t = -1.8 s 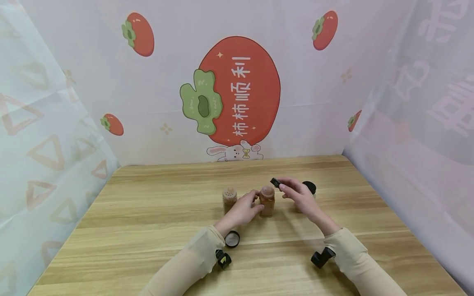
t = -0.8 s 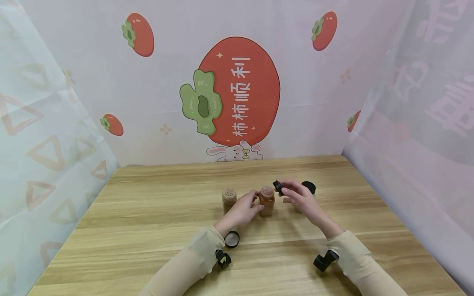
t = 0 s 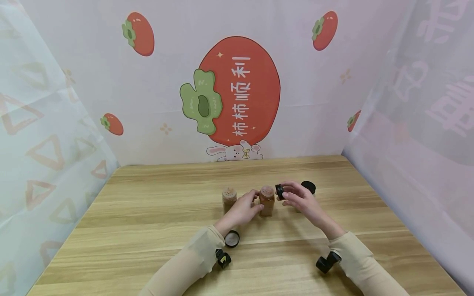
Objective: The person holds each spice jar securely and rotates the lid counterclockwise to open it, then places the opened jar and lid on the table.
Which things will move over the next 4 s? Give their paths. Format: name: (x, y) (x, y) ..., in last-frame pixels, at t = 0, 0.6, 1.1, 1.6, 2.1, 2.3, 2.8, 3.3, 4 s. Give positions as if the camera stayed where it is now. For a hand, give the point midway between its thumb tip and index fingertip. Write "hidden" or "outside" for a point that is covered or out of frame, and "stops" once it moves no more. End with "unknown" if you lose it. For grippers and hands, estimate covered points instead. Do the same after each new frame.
black jar lid with white lining: (279, 192) (280, 198) (279, 204) (277, 210) (274, 217) (274, 220) (273, 225) (272, 229) (270, 231)
right hand: (282, 190) (281, 196) (281, 203) (278, 211) (275, 219) (275, 222) (273, 228) (272, 231) (270, 234)

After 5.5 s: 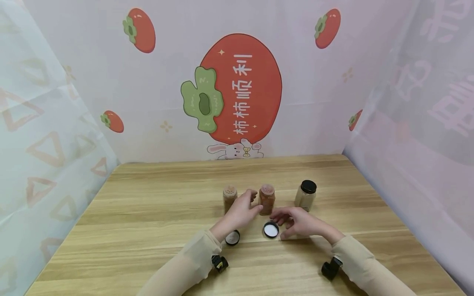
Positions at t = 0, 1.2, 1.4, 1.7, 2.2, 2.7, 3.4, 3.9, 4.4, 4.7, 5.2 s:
left hand: (260, 200) (279, 216) (283, 216) (290, 213) (297, 208) (302, 199) stops
right hand: (276, 229) (303, 221) (307, 220) (312, 217) (320, 208) (320, 196) (315, 186) (312, 186) stops

